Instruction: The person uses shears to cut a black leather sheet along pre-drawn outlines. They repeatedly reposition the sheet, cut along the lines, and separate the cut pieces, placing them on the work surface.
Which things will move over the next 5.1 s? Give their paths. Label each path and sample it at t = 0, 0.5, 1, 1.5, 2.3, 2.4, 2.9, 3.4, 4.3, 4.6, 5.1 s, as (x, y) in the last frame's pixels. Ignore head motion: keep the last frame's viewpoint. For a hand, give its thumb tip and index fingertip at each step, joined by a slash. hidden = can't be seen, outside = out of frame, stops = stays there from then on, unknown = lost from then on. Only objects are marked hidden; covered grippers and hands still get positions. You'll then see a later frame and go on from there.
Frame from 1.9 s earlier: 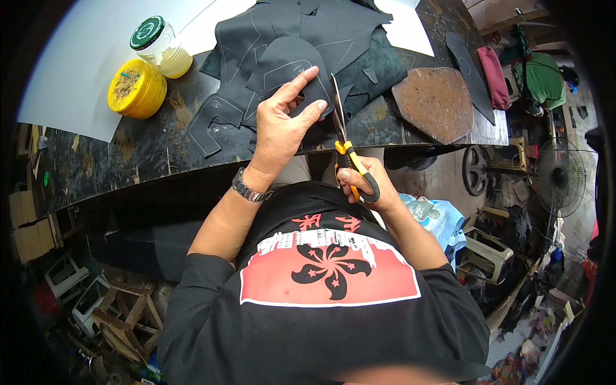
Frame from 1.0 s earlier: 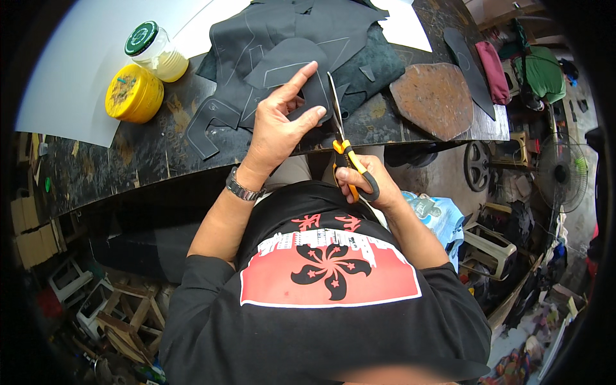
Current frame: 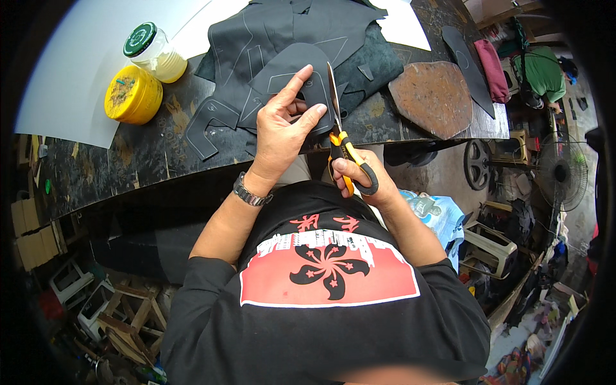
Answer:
yellow and black shears: (339, 138) (339, 139) (343, 136) (347, 136) (349, 138) (351, 141) (353, 152) (351, 146) (348, 144) stops
small black leather pattern piece: (297, 79) (298, 80) (305, 83) (313, 90) (316, 97) (315, 97) (310, 105) (315, 105) stops
left hand: (325, 109)/(309, 66) (327, 113)/(313, 71) (330, 122)/(319, 79) (327, 125)/(326, 82) (315, 123)/(322, 87) (312, 122)/(320, 86) (300, 123)/(315, 86) (301, 126)/(321, 91) (306, 125)/(320, 87) (308, 125)/(321, 88) (314, 122)/(320, 91)
right hand: (332, 160)/(335, 172) (330, 163)/(334, 174) (334, 158)/(336, 169) (340, 159)/(342, 171) (342, 164)/(345, 170) (343, 167)/(347, 173) (346, 181)/(356, 186) (346, 172)/(354, 180) (340, 170)/(348, 178) (340, 164)/(347, 174) (336, 164)/(350, 177)

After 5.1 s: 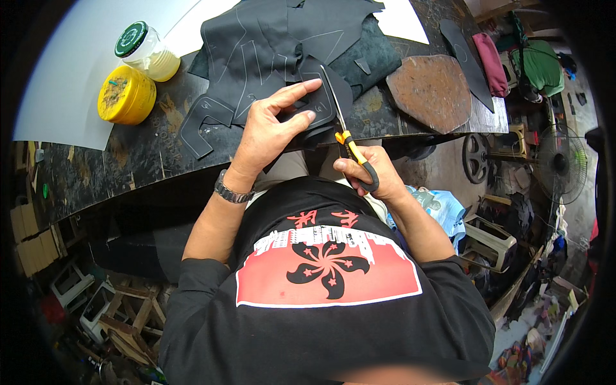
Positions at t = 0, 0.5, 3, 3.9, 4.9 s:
yellow and black shears: (344, 137) (345, 143) (339, 149) (456, 76) (308, 83)
small black leather pattern piece: (314, 101) (288, 111) (285, 137) (203, 113) (201, 120)
black leather scrap strips: hidden hidden (303, 153) (311, 129) (311, 129)
left hand: (310, 118)/(316, 85) (281, 108)/(298, 90) (282, 130)/(304, 113) (208, 118)/(193, 92) (227, 80)/(198, 46)
right hand: (334, 160)/(348, 173) (342, 172)/(347, 174) (339, 180)/(350, 181) (434, 79)/(438, 82) (318, 108)/(330, 94)

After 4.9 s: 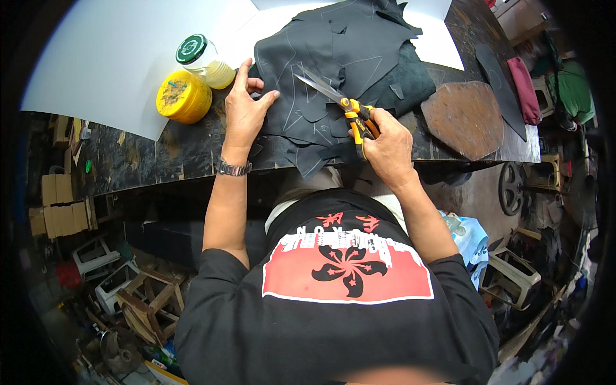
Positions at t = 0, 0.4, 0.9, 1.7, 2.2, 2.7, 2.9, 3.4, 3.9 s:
yellow and black shears: (349, 105) (389, 102) (467, 80) (343, 90) (432, 92) (447, 99) (432, 102) (448, 110) (418, 129)
large black leather sheet with outlines: (329, 60) (328, 60) (328, 60) (330, 55) (336, 36) (363, 62) (362, 62) (367, 62) (364, 55)
black leather scrap strips: (345, 146) (366, 128) (442, 105) (450, 106) stops
left hand: (277, 95)/(251, 61) (272, 85)/(266, 69) (280, 85)/(278, 69) (286, 65)/(289, 62) (304, 8)/(317, 5) (370, 76)/(376, 72) (360, 84)/(353, 63) (358, 100)/(321, 65) (404, 81)/(405, 87)
right hand: (357, 129)/(369, 116) (373, 124)/(381, 119) (448, 90)/(460, 89) (348, 107)/(363, 90) (400, 94)/(410, 96) (419, 116)/(425, 120) (409, 118)/(414, 124) (427, 125)/(427, 129) (404, 144)/(404, 155)

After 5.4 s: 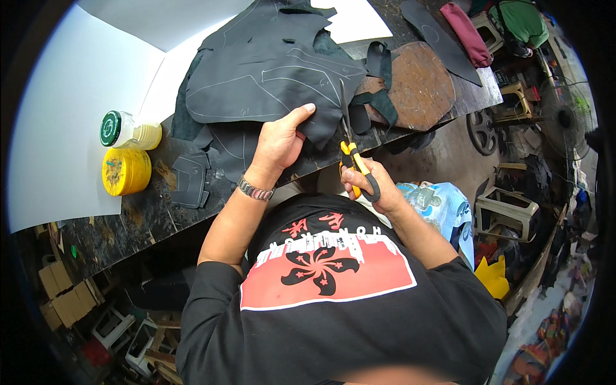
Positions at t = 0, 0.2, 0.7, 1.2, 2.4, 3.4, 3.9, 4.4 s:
yellow and black shears: (348, 148) (348, 151) (349, 154) (349, 156) (346, 156) (343, 163) stops
large black leather sheet with outlines: (272, 75) (272, 76) (274, 79) (271, 80) (272, 84) (271, 90) stops
left hand: (308, 107)/(310, 97) (307, 112)/(312, 104) (312, 121)/(313, 110) (302, 124)/(312, 107) (298, 124)/(301, 116) (301, 131)/(303, 134) (295, 142)/(295, 130) (297, 143)/(298, 128)
right hand: (342, 170)/(341, 176) (342, 173)/(341, 177) (343, 179)/(343, 180) (342, 181)/(344, 186) (339, 183)/(345, 189) (333, 189)/(343, 196) (342, 179)/(348, 194) (338, 181)/(344, 193)

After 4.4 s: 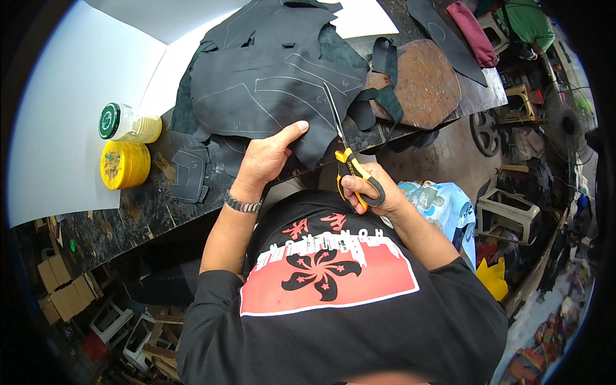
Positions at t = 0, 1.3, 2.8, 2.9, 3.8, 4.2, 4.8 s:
yellow and black shears: (345, 155) (346, 167) (337, 163) (336, 164) (334, 153) (332, 148) (329, 150)
large black leather sheet with outlines: (271, 81) (271, 94) (265, 100) stops
left hand: (299, 138)/(301, 123) (276, 122)/(269, 102) (280, 139)/(275, 116) (280, 138)/(276, 115) (284, 144)/(276, 113) (286, 146)/(276, 115) (280, 149)/(277, 122)
right hand: (341, 178)/(347, 191) (347, 193)/(353, 197) (339, 189)/(350, 198) (339, 189)/(348, 198) (331, 183)/(350, 187) (328, 178)/(347, 182) (334, 174)/(345, 185)

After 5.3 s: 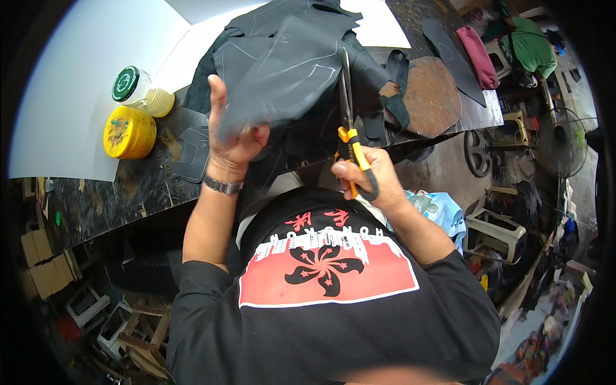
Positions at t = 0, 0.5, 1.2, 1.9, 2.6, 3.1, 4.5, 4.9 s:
yellow and black shears: (348, 135) (337, 143) (336, 150) (336, 153) (335, 153) (335, 154) (341, 145) (340, 143)
large black leather sheet with outlines: (294, 65) (285, 64) (283, 67) (281, 69) (281, 69) (284, 72) (287, 65) (288, 60)
left hand: (224, 85)/(269, 72) (287, 86)/(295, 82) (289, 102)/(284, 88) (287, 104)/(284, 90) (287, 107)/(284, 94) (290, 108)/(285, 99) (293, 107)/(291, 94) (285, 97)/(282, 84)
right hand: (331, 166)/(339, 172) (326, 171)/(334, 177) (327, 179)/(337, 182) (326, 185)/(341, 187) (327, 184)/(341, 186) (325, 183)/(342, 186) (354, 172)/(349, 181) (344, 173)/(351, 176)

